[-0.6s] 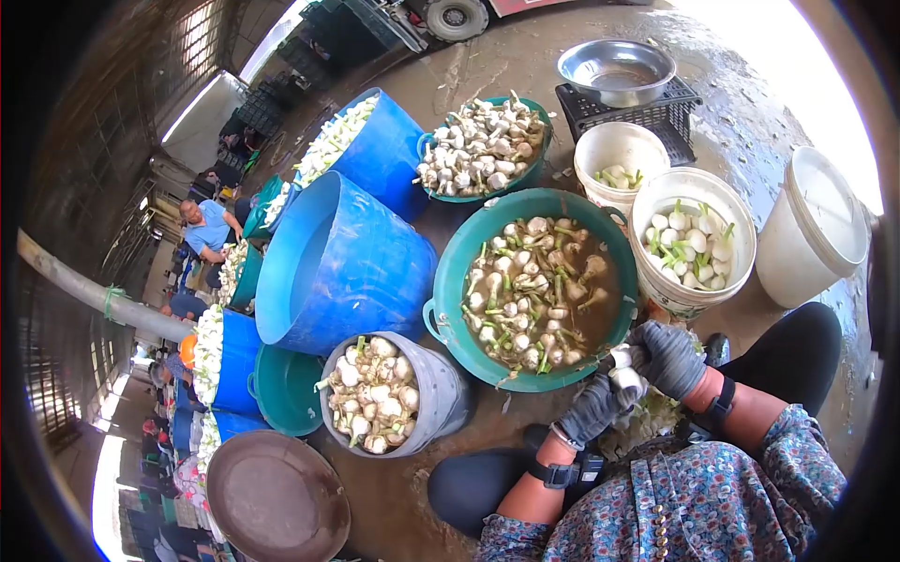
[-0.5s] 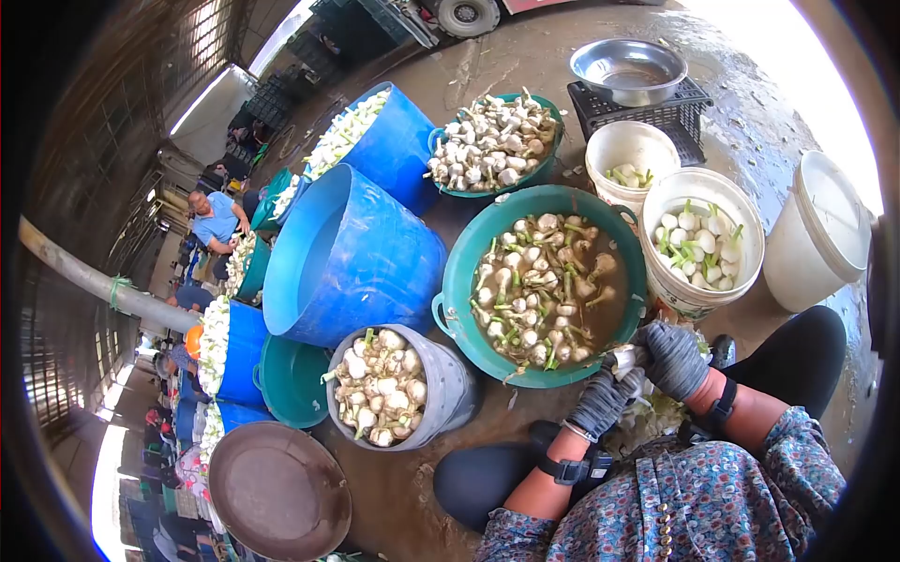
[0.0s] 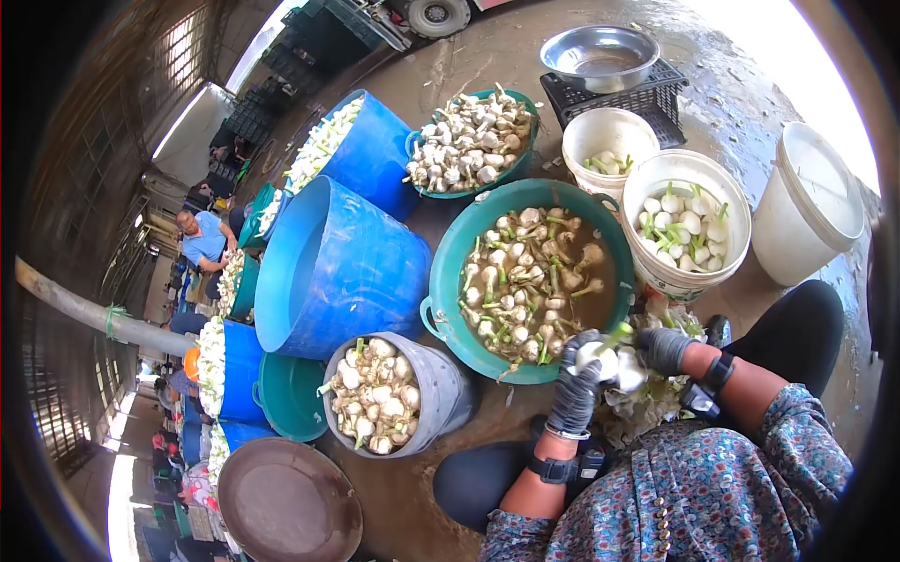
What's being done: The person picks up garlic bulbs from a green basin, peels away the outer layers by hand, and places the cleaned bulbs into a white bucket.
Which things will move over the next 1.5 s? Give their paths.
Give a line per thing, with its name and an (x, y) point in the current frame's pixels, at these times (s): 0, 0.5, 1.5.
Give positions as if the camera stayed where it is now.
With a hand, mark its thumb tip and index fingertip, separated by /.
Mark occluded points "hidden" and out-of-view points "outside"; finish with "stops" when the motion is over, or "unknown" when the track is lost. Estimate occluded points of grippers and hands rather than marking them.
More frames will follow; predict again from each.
white garlic bulb with green stem: (598, 360) (642, 357) hidden
left hand: (596, 359)/(590, 336) (619, 329)/(635, 322) (569, 346)/(577, 338)
right hand: (640, 355)/(641, 351) (650, 332)/(649, 328) (580, 313)/(583, 302)

